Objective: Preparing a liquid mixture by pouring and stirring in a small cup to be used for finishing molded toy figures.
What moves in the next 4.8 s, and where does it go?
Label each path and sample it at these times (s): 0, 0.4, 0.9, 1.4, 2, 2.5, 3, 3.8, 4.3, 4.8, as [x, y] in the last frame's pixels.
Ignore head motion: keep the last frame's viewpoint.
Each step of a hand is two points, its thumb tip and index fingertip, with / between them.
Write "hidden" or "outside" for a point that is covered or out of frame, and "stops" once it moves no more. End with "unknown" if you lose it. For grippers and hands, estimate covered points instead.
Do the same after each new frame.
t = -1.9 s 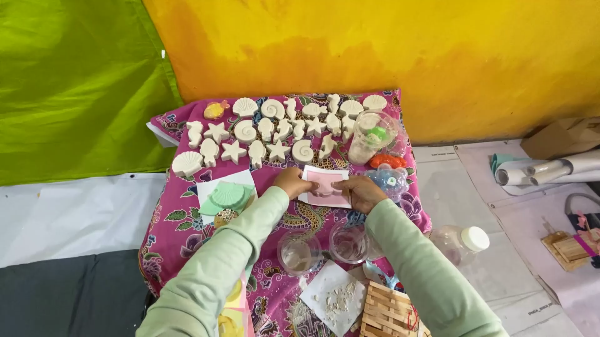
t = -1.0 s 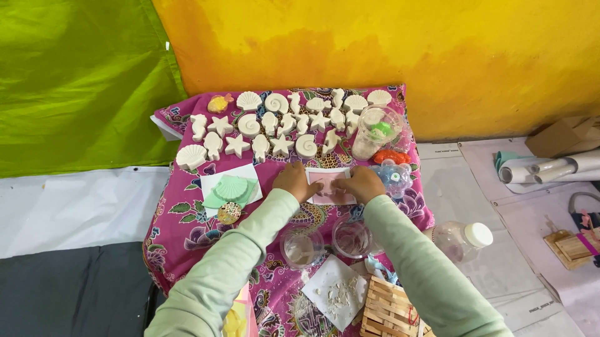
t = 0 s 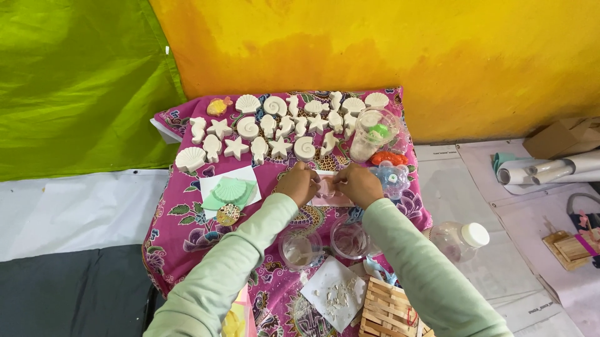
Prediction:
left hand: [316, 188]/[317, 185] [315, 186]/[316, 183] [313, 183]/[315, 177] [294, 194]/[293, 186] [247, 275]/[275, 239] outside outside outside/[294, 335] outside/[289, 333] [243, 315]/[247, 299]
right hand: [338, 187]/[334, 184] [342, 184]/[339, 181] [344, 183]/[343, 179] [345, 191]/[340, 188] [308, 255]/[313, 215] outside outside [323, 212]/[322, 183] [321, 212]/[321, 184] [313, 310]/[279, 293]

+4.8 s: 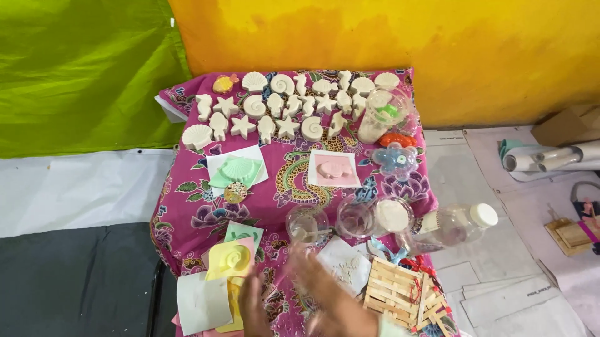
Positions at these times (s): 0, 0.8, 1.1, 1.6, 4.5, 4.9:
left hand: [253, 281]/[255, 268] [277, 300]/[265, 271] [301, 316]/[294, 290] [300, 317]/[301, 302] unknown
right hand: [319, 279]/[287, 262] [321, 325]/[308, 315] [340, 330]/[316, 310] [335, 331]/[317, 316] [314, 324]/[314, 328] [307, 327]/[315, 332]

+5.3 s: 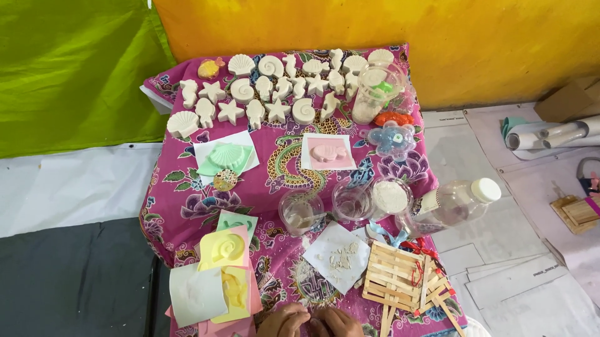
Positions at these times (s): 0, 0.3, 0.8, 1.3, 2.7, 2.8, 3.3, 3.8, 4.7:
left hand: [304, 317]/[307, 316] [300, 316]/[304, 314] [309, 323]/[308, 317] [308, 330]/[300, 335] [311, 332]/[304, 332] [308, 332]/[306, 330] [304, 326]/[311, 310] outside [327, 242]/[276, 206]
right hand: [315, 320]/[315, 317] [318, 321]/[319, 323] [334, 317]/[333, 321] [326, 326]/[330, 331] [325, 324]/[326, 317] [323, 326]/[323, 320] [329, 312]/[332, 320] [392, 310]/[394, 307] [403, 198]/[407, 189]

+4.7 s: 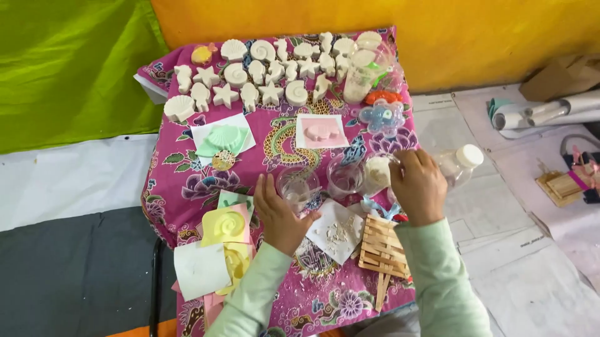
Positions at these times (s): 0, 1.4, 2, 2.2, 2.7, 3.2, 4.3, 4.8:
empty clear plastic cup: [345, 175] [339, 147] [289, 223] [299, 228] [350, 241] [405, 205] [397, 184] [387, 178]
cup of white powder: [378, 173] [372, 175] [350, 177] [350, 176] [358, 177] [358, 177] [346, 174] [345, 178]
left hand: [322, 211]/[272, 175] [345, 175]/[331, 112] [306, 253]/[280, 191] [319, 258]/[289, 189] [379, 277]/[344, 205] [367, 227]/[323, 171] [346, 181]/[346, 184] [344, 186]/[346, 189]
right hand: [393, 164]/[396, 156] [380, 189]/[377, 151] [356, 190]/[352, 153] [353, 192]/[351, 148] [377, 251]/[370, 231] [422, 221]/[428, 202] [407, 200]/[411, 196] [395, 191]/[400, 188]

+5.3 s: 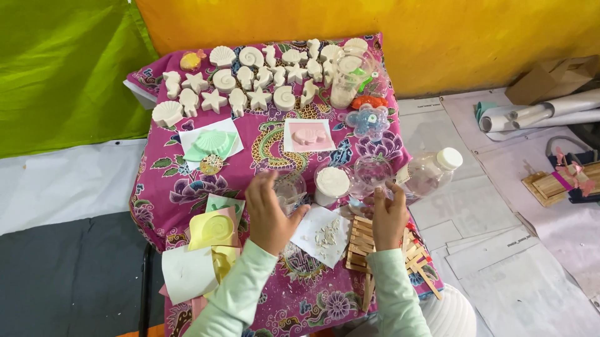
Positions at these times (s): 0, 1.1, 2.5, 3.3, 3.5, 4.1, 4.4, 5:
clear mixing cup with stirrer: [288, 191] [290, 209] [286, 219] [282, 220] [284, 221] [281, 220] [293, 213] [302, 212]
clear plastic spoon: hidden hidden [358, 176] [356, 185] [349, 186] [349, 185] [352, 187] [334, 197]
left hand: [313, 202]/[277, 168] [310, 226]/[261, 190] [306, 238]/[265, 205] [303, 235]/[264, 209] [303, 235]/[263, 208] [306, 233]/[262, 204] [318, 230]/[271, 194] [323, 228]/[279, 188]
right hand: [380, 189]/[386, 183] [396, 178]/[391, 177] [365, 171]/[367, 164] [391, 190]/[388, 188] [376, 190]/[373, 188] [386, 188]/[377, 188] [395, 192]/[385, 190] [379, 198]/[369, 197]

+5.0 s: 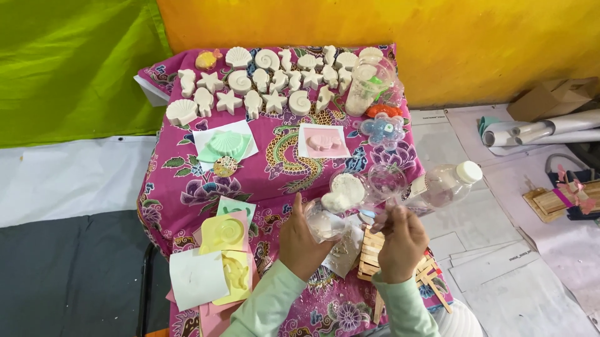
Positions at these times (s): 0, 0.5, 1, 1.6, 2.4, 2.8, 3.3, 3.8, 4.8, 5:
clear plastic spoon: [354, 207] [353, 221] [366, 201] [371, 193] [345, 222] [385, 199] [367, 196] [366, 197] [347, 217] [366, 195]
left hand: [339, 238]/[297, 195] [334, 240]/[292, 196] [335, 237]/[292, 197] [338, 236]/[292, 197] [333, 239]/[292, 195] [339, 242]/[305, 204] [332, 232]/[293, 198] [331, 231]/[291, 197] [326, 233]/[283, 194] [331, 230]/[290, 196]
right hand: [402, 210]/[390, 208] [406, 219]/[398, 216] [394, 203]/[385, 201] [413, 201]/[404, 200] [373, 234]/[364, 236] [421, 213]/[414, 211] [394, 194]/[388, 195] [405, 197]/[396, 197] [385, 231]/[373, 234] [397, 202]/[386, 203]

